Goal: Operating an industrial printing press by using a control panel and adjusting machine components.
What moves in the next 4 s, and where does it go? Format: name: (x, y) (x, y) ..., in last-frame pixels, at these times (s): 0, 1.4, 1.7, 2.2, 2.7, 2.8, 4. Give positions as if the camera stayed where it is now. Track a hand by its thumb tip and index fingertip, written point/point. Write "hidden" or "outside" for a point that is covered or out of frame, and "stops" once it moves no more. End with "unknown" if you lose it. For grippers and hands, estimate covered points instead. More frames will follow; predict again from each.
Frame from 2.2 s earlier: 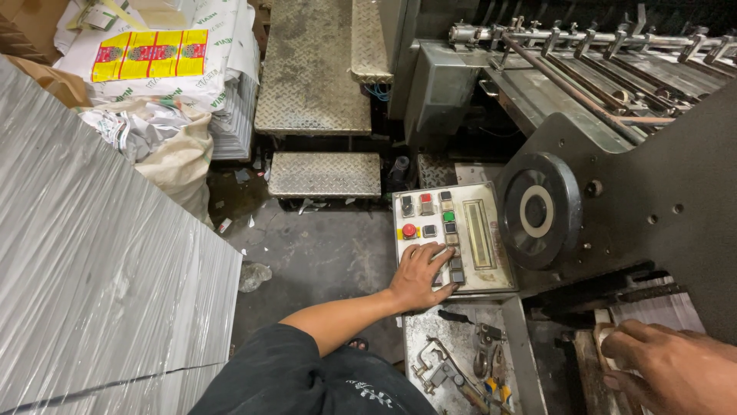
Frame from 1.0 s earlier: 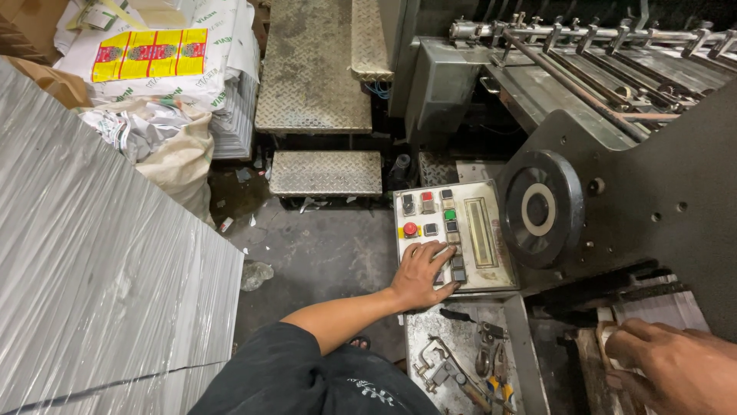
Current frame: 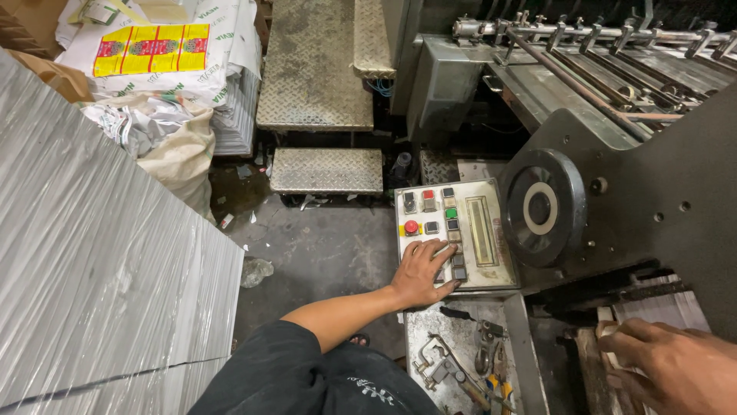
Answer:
left hand: (456, 284)/(454, 246) (455, 284)/(454, 246) (454, 284)/(453, 246) (468, 257)/(460, 239) (470, 227)/(466, 203) (469, 227)/(466, 203) (456, 222)/(462, 201)
right hand: (611, 378)/(605, 353) (609, 377)/(604, 343) (610, 379)/(605, 341) (614, 384)/(602, 344) (619, 386)/(611, 351) (618, 382)/(611, 348) (613, 372)/(603, 337)

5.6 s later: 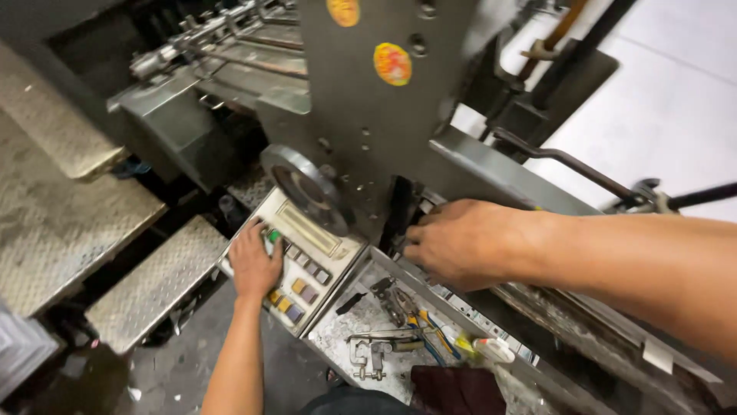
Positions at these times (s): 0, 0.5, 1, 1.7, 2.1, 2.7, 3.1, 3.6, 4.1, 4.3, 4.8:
left hand: (284, 241)/(265, 224) (276, 237)/(262, 228) (281, 238)/(261, 230) (275, 238)/(250, 225) (270, 239)/(256, 231) (266, 240)/(255, 234) (264, 240)/(249, 233) stops
right hand: (435, 283)/(419, 254) (437, 285)/(425, 258) (435, 289)/(416, 257) (435, 274)/(419, 247) (441, 265)/(417, 241) (447, 255)/(423, 232) (443, 260)/(421, 235) stops

